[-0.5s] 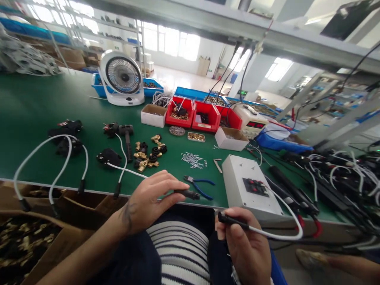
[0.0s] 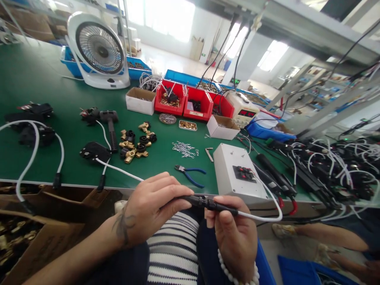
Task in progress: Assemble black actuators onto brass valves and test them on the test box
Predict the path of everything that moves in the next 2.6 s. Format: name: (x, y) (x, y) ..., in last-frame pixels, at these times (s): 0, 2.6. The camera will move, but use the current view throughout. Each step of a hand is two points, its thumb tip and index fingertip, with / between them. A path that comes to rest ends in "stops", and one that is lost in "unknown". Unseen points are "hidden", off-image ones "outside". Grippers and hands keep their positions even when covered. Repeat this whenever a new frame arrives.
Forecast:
black actuator with white cable: (96, 152) (213, 195)
left hand: (191, 199)/(195, 196) (201, 215)/(209, 203)
right hand: (224, 211)/(216, 200) (233, 186)/(200, 175)

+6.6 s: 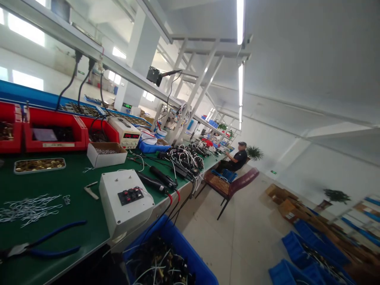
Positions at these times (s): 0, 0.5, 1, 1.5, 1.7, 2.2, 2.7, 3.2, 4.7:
brass valve with black collar: hidden hidden (27, 276) outside outside outside outside outside outside

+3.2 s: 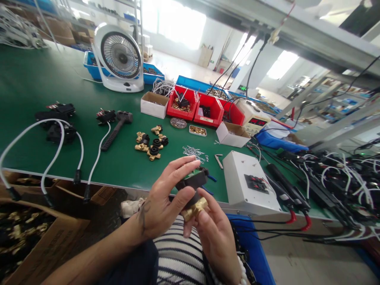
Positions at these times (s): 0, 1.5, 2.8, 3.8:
black actuator with white cable: (193, 180) (191, 181) (180, 173) (184, 182)
brass valve with black collar: (194, 207) (194, 196) (186, 183) (189, 201)
left hand: (192, 190)/(200, 164) (196, 202)/(190, 174) (188, 193)/(181, 168) (190, 205)/(185, 167)
right hand: (202, 208)/(195, 190) (209, 171)/(197, 169) (189, 141)/(192, 142) (196, 178)/(191, 179)

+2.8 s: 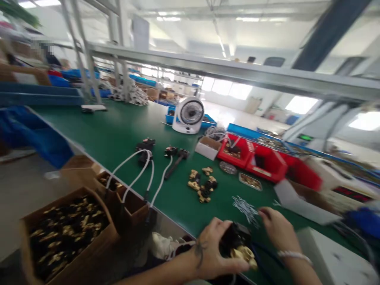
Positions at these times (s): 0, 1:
black actuator with white cable: (236, 237) (254, 259)
brass valve with black collar: (244, 256) outside
left hand: (250, 275)/(237, 230) outside/(256, 238)
right hand: (245, 197)/(247, 198) (276, 264)/(271, 262)

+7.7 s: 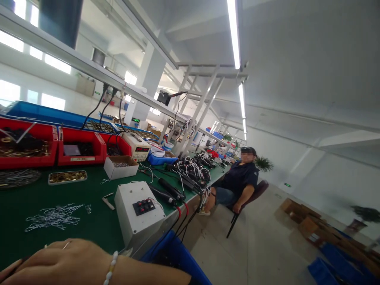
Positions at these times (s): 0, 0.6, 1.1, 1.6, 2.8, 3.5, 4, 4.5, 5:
black actuator with white cable: hidden (25, 264) (24, 264) (20, 266) (16, 271) (20, 268) (23, 264) (21, 272) (21, 272)
blue-handled pliers: (73, 235) (109, 212) (125, 209) (66, 255) (69, 254) (71, 254) (90, 230) outside (91, 220)

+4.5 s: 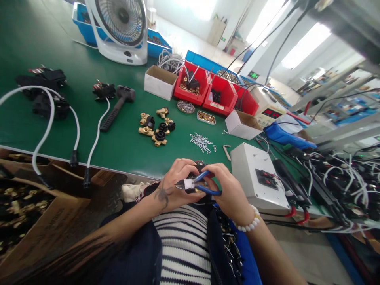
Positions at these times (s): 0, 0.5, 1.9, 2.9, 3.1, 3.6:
blue-handled pliers: (198, 184) (247, 167) (217, 182) (224, 177) (255, 175) (272, 188)
left hand: (202, 189)/(200, 176) (201, 189)/(196, 175) (199, 187)/(192, 174) stops
right hand: (208, 174)/(202, 173) (229, 171)/(235, 163) (227, 183)/(221, 180) (234, 177)/(229, 173) (241, 171)/(238, 168) (245, 174)/(246, 170)

